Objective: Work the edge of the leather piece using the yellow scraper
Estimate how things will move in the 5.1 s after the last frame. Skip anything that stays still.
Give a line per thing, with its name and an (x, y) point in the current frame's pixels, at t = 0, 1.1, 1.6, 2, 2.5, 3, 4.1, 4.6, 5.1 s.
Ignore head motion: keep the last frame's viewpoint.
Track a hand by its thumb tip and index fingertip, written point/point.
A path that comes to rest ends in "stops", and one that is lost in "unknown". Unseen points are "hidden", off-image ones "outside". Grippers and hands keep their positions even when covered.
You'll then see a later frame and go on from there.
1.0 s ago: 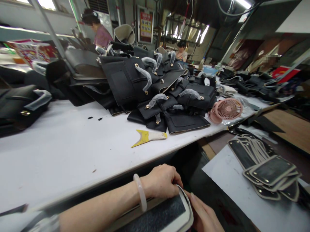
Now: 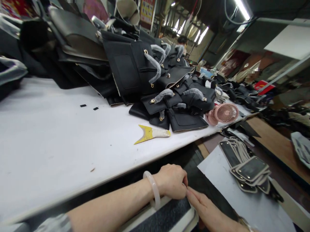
black leather bag with cream-edged base panel: (165, 218) (174, 194) (176, 195) outside (156, 229) (156, 228) (156, 231) (157, 227) (155, 225)
right hand: (184, 189)/(176, 195) (185, 199)/(177, 187) (188, 198)/(178, 191) outside outside outside outside outside outside

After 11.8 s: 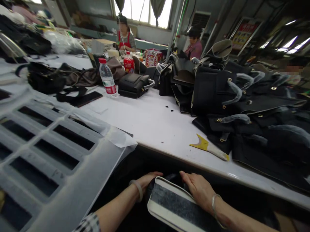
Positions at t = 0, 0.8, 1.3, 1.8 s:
black leather bag with cream-edged base panel: (178, 206) (172, 204) (164, 202) (168, 206)
right hand: (181, 171)/(182, 187) (166, 176)/(164, 188) (159, 178)/(151, 181) (160, 180)/(153, 176)

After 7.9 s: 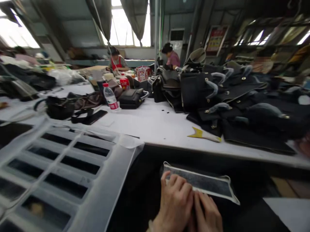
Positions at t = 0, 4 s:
black leather bag with cream-edged base panel: (200, 184) (216, 188)
left hand: (192, 189)/(193, 193) (210, 202)/(225, 173)
right hand: (193, 211)/(199, 196) (244, 175)/(237, 180)

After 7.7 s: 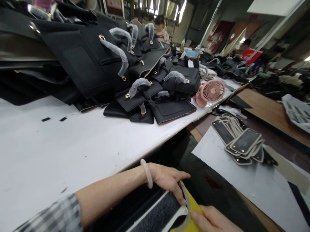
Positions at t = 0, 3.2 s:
left hand: (184, 211)/(189, 173) (173, 184)/(174, 184)

